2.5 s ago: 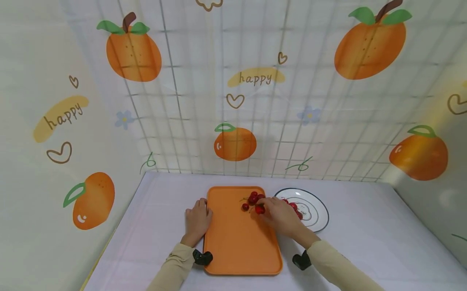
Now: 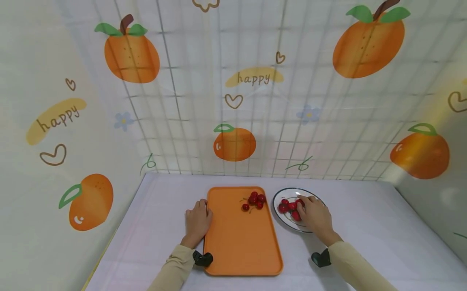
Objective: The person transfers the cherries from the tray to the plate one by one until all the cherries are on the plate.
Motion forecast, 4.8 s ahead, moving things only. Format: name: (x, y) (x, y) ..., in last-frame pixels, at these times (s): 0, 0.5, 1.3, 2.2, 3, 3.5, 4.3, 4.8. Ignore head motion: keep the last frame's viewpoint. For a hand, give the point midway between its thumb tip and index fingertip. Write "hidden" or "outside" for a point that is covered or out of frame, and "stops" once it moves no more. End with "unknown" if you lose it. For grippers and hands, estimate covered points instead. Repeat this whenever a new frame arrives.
red cherry: (245, 208) (245, 208) (245, 208) (245, 208) (245, 207) (248, 208) (252, 204) (259, 199)
right hand: (311, 199) (311, 198) (299, 192) (271, 196) (259, 202) (261, 206) (264, 202) (271, 197)

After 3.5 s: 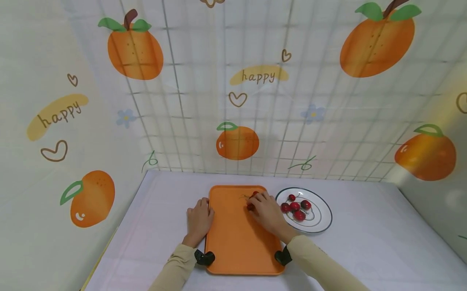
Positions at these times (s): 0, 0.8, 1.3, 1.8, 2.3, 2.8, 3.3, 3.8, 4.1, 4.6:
red cherry: (250, 207) (254, 203) (262, 198) (278, 196) (285, 199) (284, 202) (284, 202) hidden hidden hidden
right hand: (263, 205) (266, 202) (274, 196) (290, 194) (297, 198) (296, 200) (297, 200) (291, 196) (283, 198) (276, 201)

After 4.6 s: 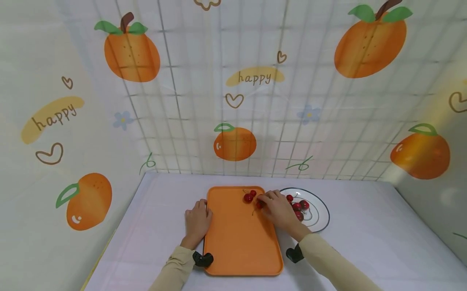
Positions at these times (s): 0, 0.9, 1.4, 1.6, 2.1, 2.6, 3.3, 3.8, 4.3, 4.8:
red cherry: (260, 205) (263, 204) (274, 200) (277, 201) (280, 203) (281, 204) hidden hidden hidden hidden
right hand: (274, 202) (274, 203) (286, 198) (289, 199) (292, 201) (291, 200) (280, 194) (273, 199) stops

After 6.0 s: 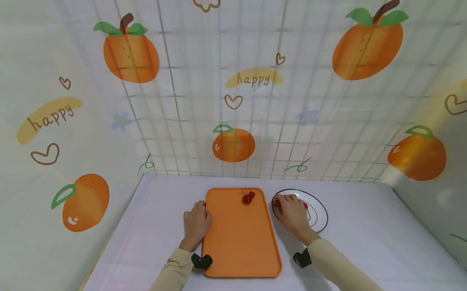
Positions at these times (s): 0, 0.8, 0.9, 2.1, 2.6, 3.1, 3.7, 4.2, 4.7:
red cherry: (247, 199) (247, 199) (247, 199) (247, 199) (247, 199) (247, 199) (250, 198) (255, 195) (257, 195)
right hand: (288, 200) (290, 199) (290, 198) (267, 192) (261, 195) (260, 197) (263, 196) (267, 194) (268, 193)

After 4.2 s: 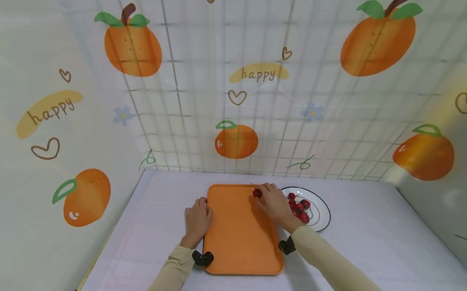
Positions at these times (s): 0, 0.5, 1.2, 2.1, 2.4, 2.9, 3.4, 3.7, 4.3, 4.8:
red cherry: (258, 193) (259, 193) (269, 192) (281, 196) stops
right hand: (269, 192) (271, 191) (282, 191) (294, 194) (295, 193) (291, 187) (272, 187) (268, 189) (263, 193) (263, 193)

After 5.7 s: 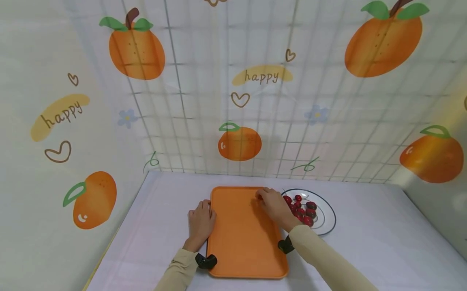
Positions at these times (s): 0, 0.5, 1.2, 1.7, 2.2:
small red cherry: (260, 196) (269, 192) (281, 194) (285, 197) hidden
right hand: (271, 197) (281, 192) (293, 193) (297, 196) unknown

